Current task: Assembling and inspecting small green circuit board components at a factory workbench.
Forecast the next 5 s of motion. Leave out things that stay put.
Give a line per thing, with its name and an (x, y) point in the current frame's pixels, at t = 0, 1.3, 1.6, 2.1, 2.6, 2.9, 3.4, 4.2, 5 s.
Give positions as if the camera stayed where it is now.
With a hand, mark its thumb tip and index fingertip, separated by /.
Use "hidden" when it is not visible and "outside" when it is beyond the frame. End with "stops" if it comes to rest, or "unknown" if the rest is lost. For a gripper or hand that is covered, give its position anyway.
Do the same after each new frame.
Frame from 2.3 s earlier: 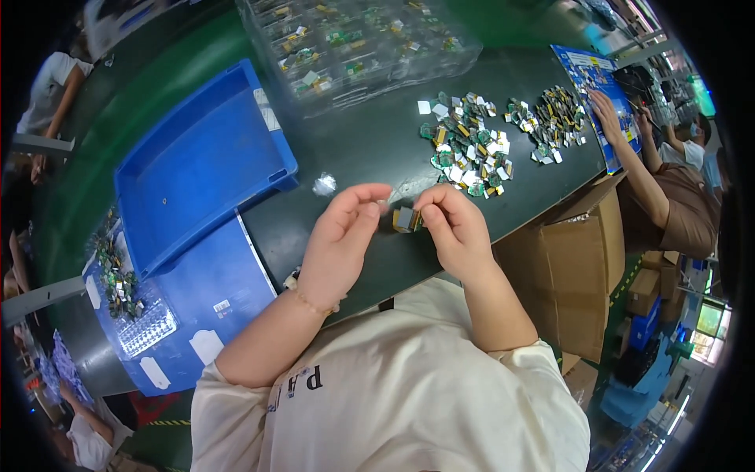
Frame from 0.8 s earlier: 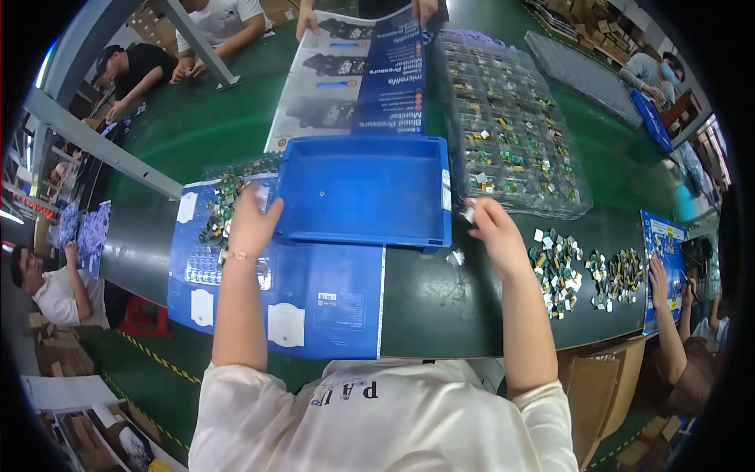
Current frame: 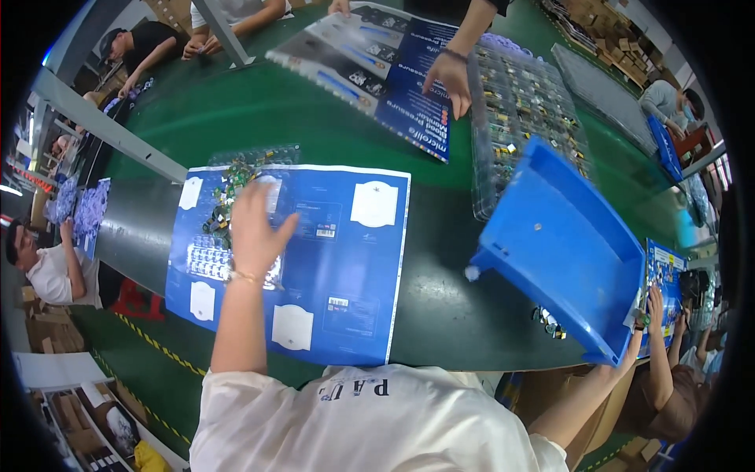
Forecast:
blue plastic bin: (564, 248) (565, 186) (567, 186) (566, 185) (564, 184) (567, 188) (567, 187) (565, 186) (561, 190)
clear plastic blister tray: (239, 230) (204, 232) (208, 233) (207, 231) (206, 230) (212, 228) (206, 232) (193, 231) (319, 104)
batch of small green circuit boards: (229, 198) (201, 225) (207, 222) (206, 222) (205, 218) (211, 214) (211, 217) (190, 216) (319, 102)
small green circuit board with white square: (639, 319) (619, 262) (617, 264) (616, 262) (613, 262) (615, 263) (612, 267) (610, 267) (603, 270)
left hand: (296, 219)/(281, 191) (179, 267)/(165, 261) (173, 275)/(179, 282) (181, 274)/(185, 282) (178, 275)/(185, 280) (184, 272)/(184, 263) (192, 278)/(177, 267) (186, 283)/(167, 270) (284, 142)/(264, 125)
right hand: (637, 326)/(631, 307) (622, 268)/(618, 259) (620, 271)/(615, 263) (618, 270)/(614, 262) (617, 267)/(612, 259) (618, 270)/(613, 263) (616, 272)/(612, 265) (616, 275)/(611, 270) (608, 278)/(605, 272)

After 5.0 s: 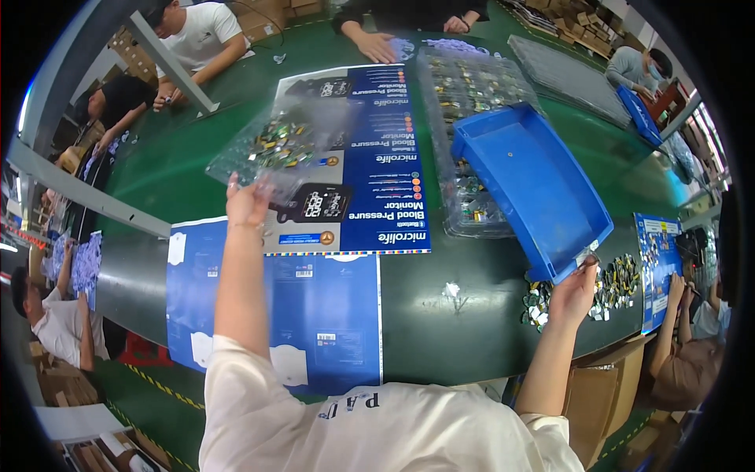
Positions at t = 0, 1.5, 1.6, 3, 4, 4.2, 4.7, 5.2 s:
blue plastic bin: (531, 186) (530, 191) (529, 191) (533, 188) (532, 176) (532, 181) (536, 181) (478, 196)
clear plastic blister tray: (281, 144) (334, 74) (334, 74) (284, 138) (232, 298) stops
batch of small green circuit boards: (281, 142) hidden hidden (385, 89) stops
left hand: (254, 187)/(233, 173) (290, 46)/(294, 52) (290, 46)/(294, 53) (258, 155)/(242, 154) (221, 344)/(200, 327) (290, 329)/(286, 306) (358, 291)/(358, 267) (361, 202)/(372, 187)

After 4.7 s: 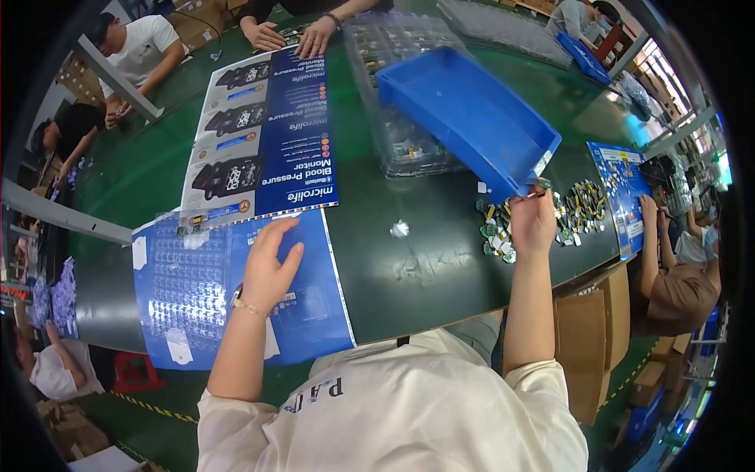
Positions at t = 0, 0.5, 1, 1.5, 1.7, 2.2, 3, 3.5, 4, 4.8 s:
blue plastic bin: (470, 118) (410, 140) (332, 170) (302, 177) (302, 170) (306, 177) stops
small green circuit board with white square: (540, 186) (527, 185) (431, 186) (406, 193) (439, 209) (415, 252) (389, 259) (391, 254) (385, 262) (390, 263)
left hand: (299, 247)/(295, 223) (286, 158)/(299, 146) (249, 219)/(242, 199) (220, 215)/(218, 199) (222, 207)/(220, 193) (368, 276)/(379, 279) (389, 272)/(397, 264) (386, 269)/(395, 259) (369, 270)/(393, 266) (382, 274)/(396, 268)
right hand: (549, 192)/(542, 183) (536, 191)/(521, 176) (435, 180)/(428, 180) (416, 186)/(414, 185) (448, 206)/(445, 208) (428, 246)/(425, 247) (402, 265)/(401, 253) (402, 273)/(404, 260) (393, 282)/(402, 262) (398, 278)/(402, 269)

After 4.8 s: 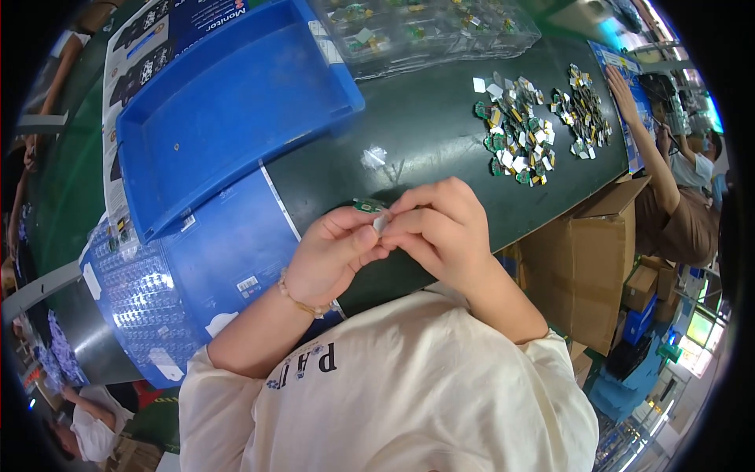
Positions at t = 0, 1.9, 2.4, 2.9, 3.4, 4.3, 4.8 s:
small green circuit board with white square: (374, 212) (358, 193) (362, 192) (379, 211) (393, 221) stops
crumpled wad of clear film: (374, 157) (378, 162) (292, 91) stops
left hand: (365, 229)/(382, 214) (370, 213)/(377, 195) (366, 211)/(362, 193) (371, 223)/(383, 211) (376, 226)/(380, 213) (365, 222)/(388, 217) (363, 220)/(385, 212)
right hand: (390, 232)/(395, 222) (395, 155)/(395, 146) (351, 95)/(329, 60) (408, 211)/(391, 199) (401, 223)/(405, 217) (396, 237)/(405, 227) (394, 232)/(405, 222)

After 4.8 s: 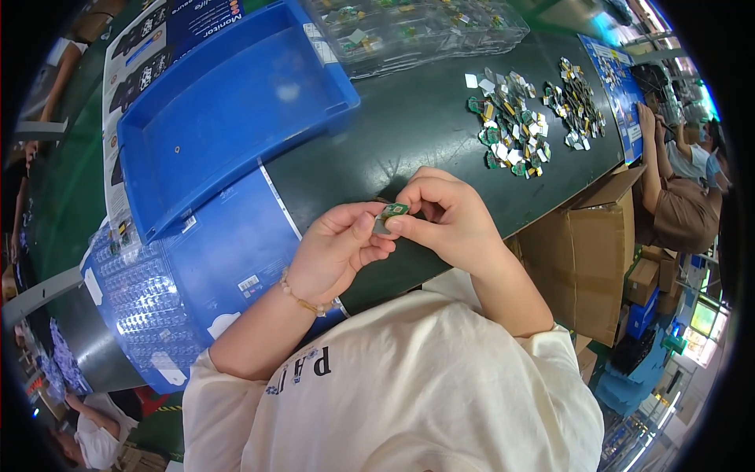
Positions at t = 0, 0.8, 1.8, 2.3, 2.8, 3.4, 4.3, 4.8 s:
small green circuit board with white square: (392, 215) (390, 220) (368, 195) (374, 203) (370, 195) (356, 190) (405, 217) (394, 201)
small green circuit board with white square: hidden hidden hidden hidden hidden hidden (494, 115) (399, 162)
left hand: (361, 215)/(382, 207) (363, 216)/(379, 216) (355, 216)/(367, 205) (366, 227)/(369, 213) (362, 216)/(364, 194) (347, 208)/(351, 188) (385, 235)/(396, 221) (399, 250)/(409, 222)
right hand: (392, 226)/(403, 216) (393, 231)/(404, 216) (387, 210)/(393, 203) (397, 208)/(400, 202) (395, 217)/(399, 212) (382, 152)/(391, 136) (490, 120)/(497, 104) (406, 171)/(424, 163)

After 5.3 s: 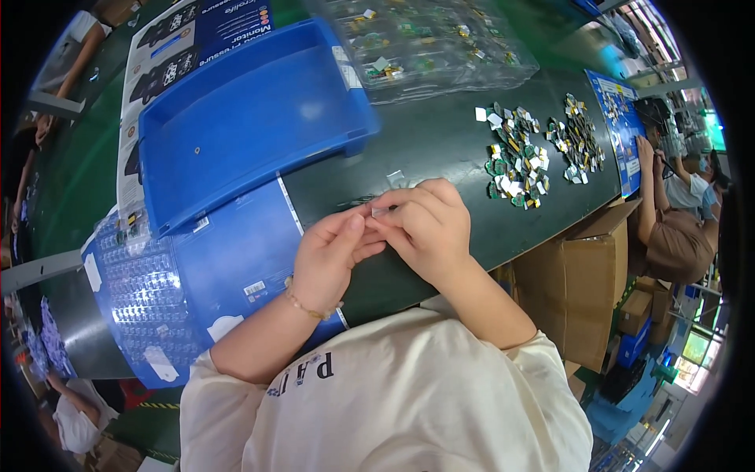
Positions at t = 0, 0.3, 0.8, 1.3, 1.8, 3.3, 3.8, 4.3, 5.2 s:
small green circuit board with white square: (370, 209) (354, 202) (340, 205) (324, 184) (359, 194) (370, 221) (382, 241) (395, 228) (395, 233)
left hand: (352, 217)/(373, 208) (350, 215)/(365, 203) (345, 215)/(360, 201) (365, 231)/(369, 203) (373, 244)/(377, 206) (359, 221)/(363, 217) (361, 229)/(377, 227) (379, 239)/(376, 232) (378, 239)/(384, 225)
right hand: (378, 221)/(390, 218) (377, 227)/(378, 216) (381, 236)/(356, 224) (340, 148)/(340, 99) (366, 156)/(362, 127) (391, 236)/(388, 228) (402, 239)/(395, 225) (409, 234)/(414, 228) (403, 239)/(408, 233)

